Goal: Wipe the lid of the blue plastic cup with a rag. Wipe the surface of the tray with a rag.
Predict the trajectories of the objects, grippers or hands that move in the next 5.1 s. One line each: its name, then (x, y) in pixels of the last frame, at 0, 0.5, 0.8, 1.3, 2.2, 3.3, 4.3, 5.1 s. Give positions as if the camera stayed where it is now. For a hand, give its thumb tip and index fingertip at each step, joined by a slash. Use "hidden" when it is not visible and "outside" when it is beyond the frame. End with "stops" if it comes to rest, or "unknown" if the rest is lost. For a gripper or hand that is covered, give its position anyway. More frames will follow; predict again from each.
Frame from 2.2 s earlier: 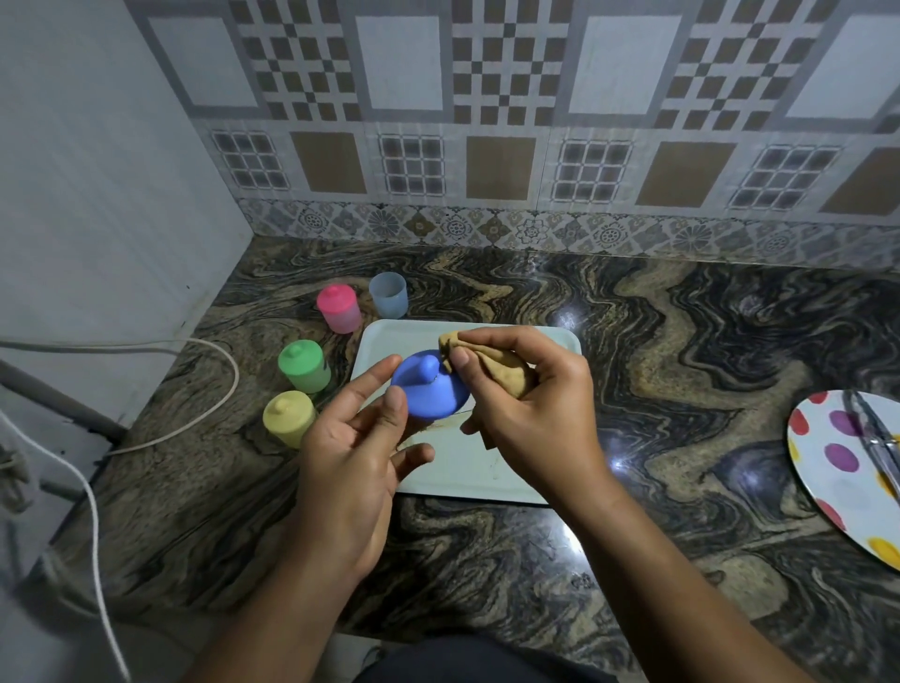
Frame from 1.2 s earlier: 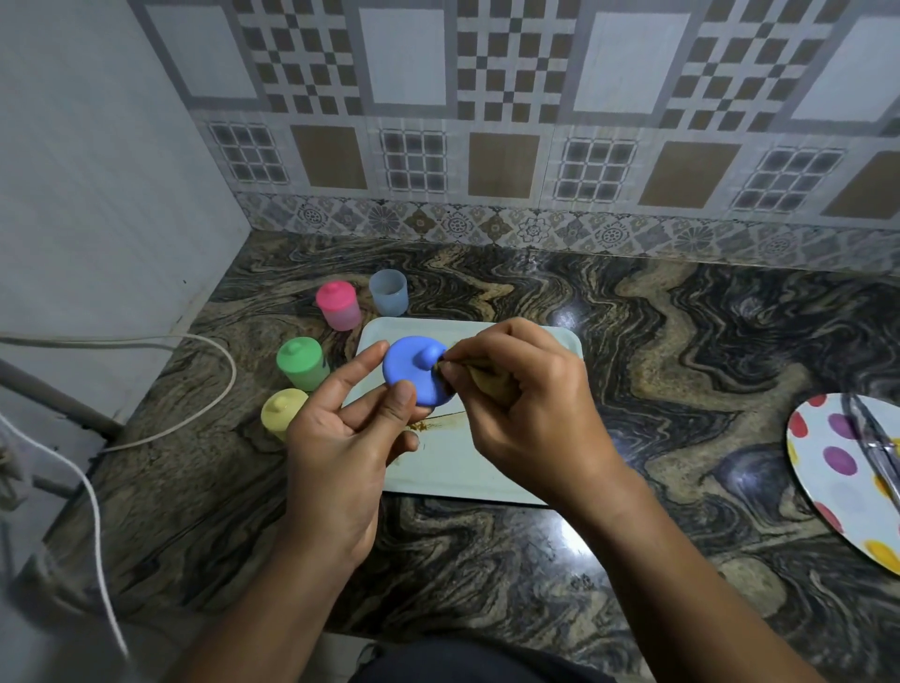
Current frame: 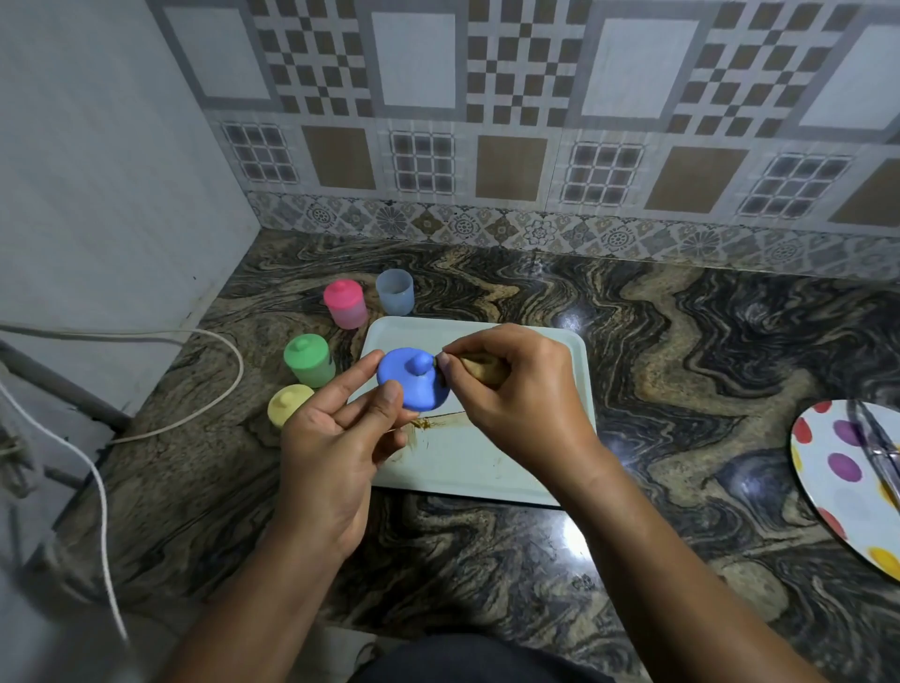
blue cup lid: (413, 377) (403, 372) (406, 383) (418, 379) (390, 320) (403, 280) (404, 274) (385, 269)
tan rag: (484, 370) (461, 383) (473, 369) (485, 366) (436, 313) (442, 281) (464, 263) (452, 329)
left hand: (399, 386)/(387, 351) (396, 383)/(381, 351) (389, 391)/(376, 361) (407, 392)/(405, 361) (389, 320)/(388, 308) (398, 275)/(396, 265) (395, 260)/(393, 250) (421, 311)/(434, 311)
right hand: (447, 359)/(447, 359) (423, 373)/(424, 369) (440, 360)/(438, 364) (453, 353)/(453, 352) (438, 323)/(453, 274) (443, 285)/(451, 263) (464, 260)/(467, 268) (480, 328)/(477, 329)

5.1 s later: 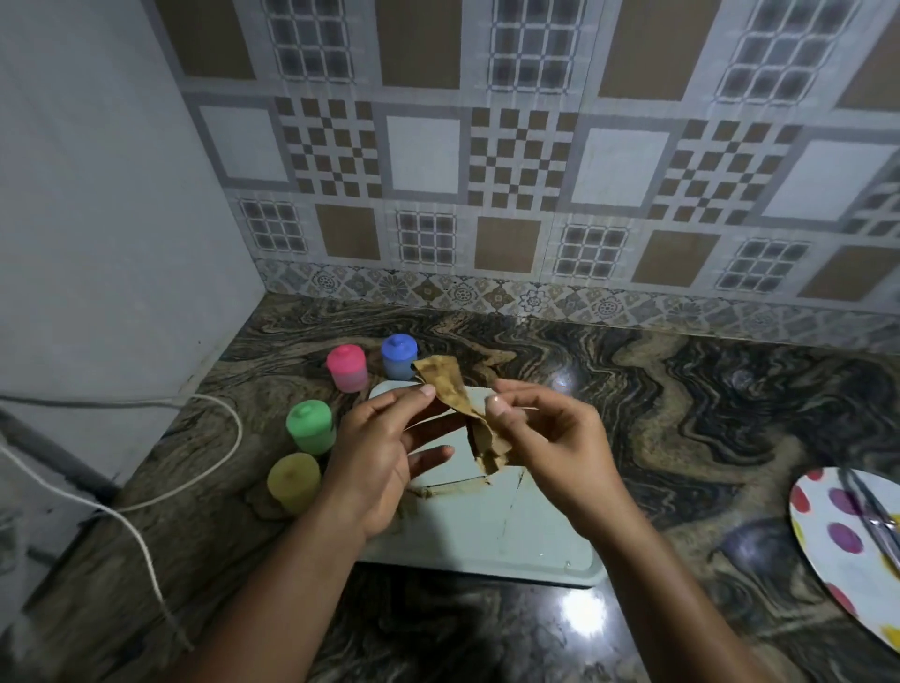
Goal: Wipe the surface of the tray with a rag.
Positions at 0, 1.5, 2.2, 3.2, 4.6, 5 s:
tan rag: (464, 406) (517, 442) (500, 467) (461, 389) (498, 463) (491, 454)
left hand: (435, 389)/(447, 388) (508, 446)/(492, 403) (481, 430)/(490, 429) (406, 422)/(428, 398) (427, 459)/(436, 446) (432, 431)/(436, 418)
right hand: (491, 406)/(488, 406) (549, 366)/(546, 393) (537, 376)/(514, 385) (542, 388)/(534, 397) (540, 467)/(531, 434) (549, 431)/(568, 453)

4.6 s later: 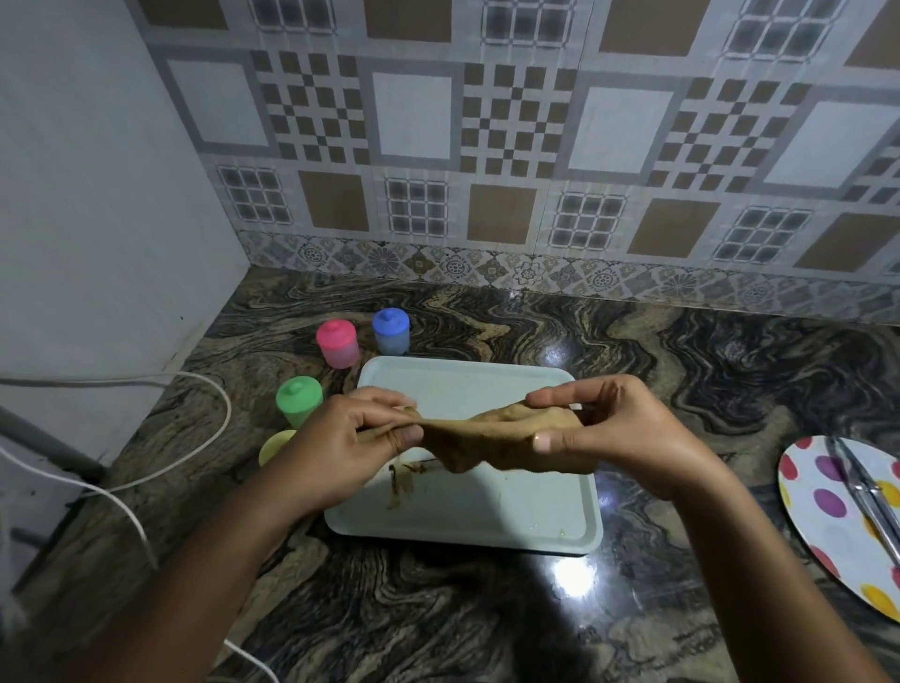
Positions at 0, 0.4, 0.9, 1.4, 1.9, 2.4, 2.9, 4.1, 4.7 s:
tan rag: (495, 438) (487, 429) (475, 386) (468, 415) (463, 419) (404, 490) (429, 429) (498, 424) (440, 443)
pale green tray: (468, 476) (468, 476) (468, 476) (468, 476) (443, 444) (438, 455) (440, 434) (448, 424) (441, 426)
left hand: (422, 435)/(430, 422) (426, 406)/(430, 393) (426, 382)/(433, 373) (416, 451)/(412, 431) (350, 485)/(338, 450) (347, 496)/(347, 451) (346, 505)/(350, 458) (351, 493)/(348, 454) (351, 494)/(346, 450)
right hand: (538, 441)/(528, 408) (546, 405)/(566, 427) (524, 378)/(516, 372) (509, 437)/(502, 416) (459, 403)/(516, 397) (411, 493)/(421, 446) (433, 422)/(454, 395) (503, 421)/(525, 391) (449, 436)/(453, 403)

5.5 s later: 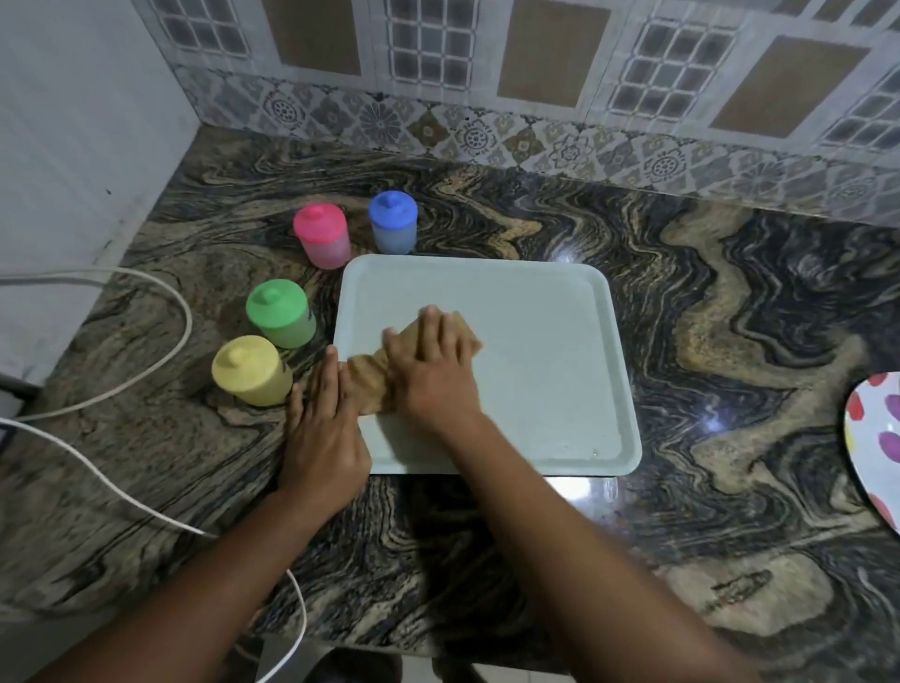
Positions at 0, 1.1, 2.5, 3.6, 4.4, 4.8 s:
tan rag: (401, 363) (529, 344) (516, 361) (440, 345) (457, 340) (553, 405)
right hand: (399, 365)/(399, 328) (534, 337)/(549, 304) (518, 350)/(553, 315) (441, 349)/(438, 314) (458, 348)/(464, 302) (567, 404)/(577, 356)

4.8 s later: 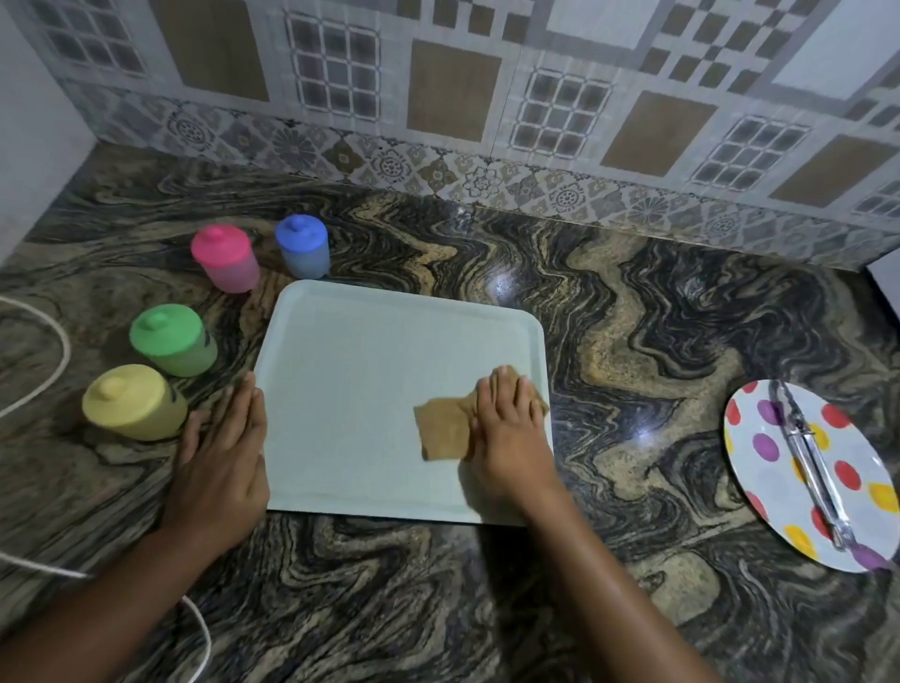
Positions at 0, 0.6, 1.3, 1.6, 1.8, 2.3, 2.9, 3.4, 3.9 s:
tan rag: (465, 424) (411, 447) (444, 487) (410, 350) (322, 449) (372, 358) (367, 429) (379, 431) (378, 432)
left hand: (255, 449)/(257, 396) (253, 446)/(255, 393) (252, 449)/(254, 393) (253, 452)/(255, 393) (253, 450)/(256, 393) (252, 447)/(251, 397) (316, 414)/(308, 386) (365, 426)/(353, 399) (361, 423)/(362, 411)
right hand: (477, 423)/(489, 376) (422, 461)/(416, 406) (457, 480)/(465, 437) (417, 346)/(432, 312) (326, 459)/(318, 411) (373, 360)/(383, 324) (432, 375)/(437, 348) (407, 425)/(392, 377) (395, 425)/(389, 396)

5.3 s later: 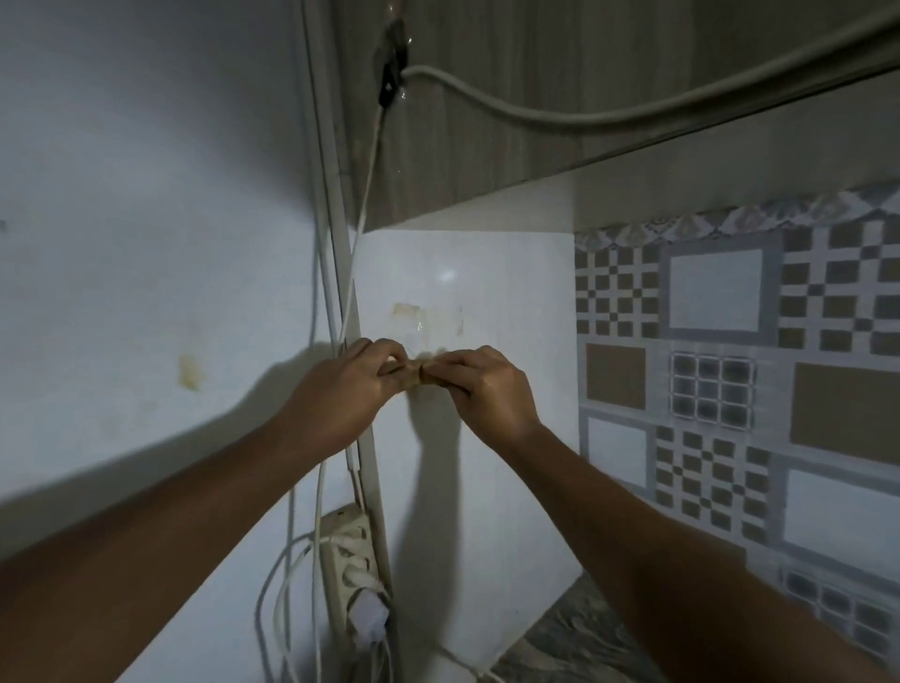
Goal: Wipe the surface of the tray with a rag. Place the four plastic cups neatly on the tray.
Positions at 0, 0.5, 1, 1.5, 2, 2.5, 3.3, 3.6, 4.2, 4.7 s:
tan rag: (418, 372) (422, 396) (410, 408) (412, 415) (414, 416) (414, 416) hidden hidden hidden hidden
left hand: (387, 390)/(412, 373) (361, 396)/(374, 396) (397, 461)/(404, 438) (411, 493)/(419, 491) (444, 512)/(447, 491) outside outside outside outside outside
right hand: (447, 375)/(429, 370) (430, 381)/(419, 373) (419, 436)/(416, 393) (442, 462)/(446, 429) (485, 485)/(505, 437) outside/(590, 671) outside outside outside outside

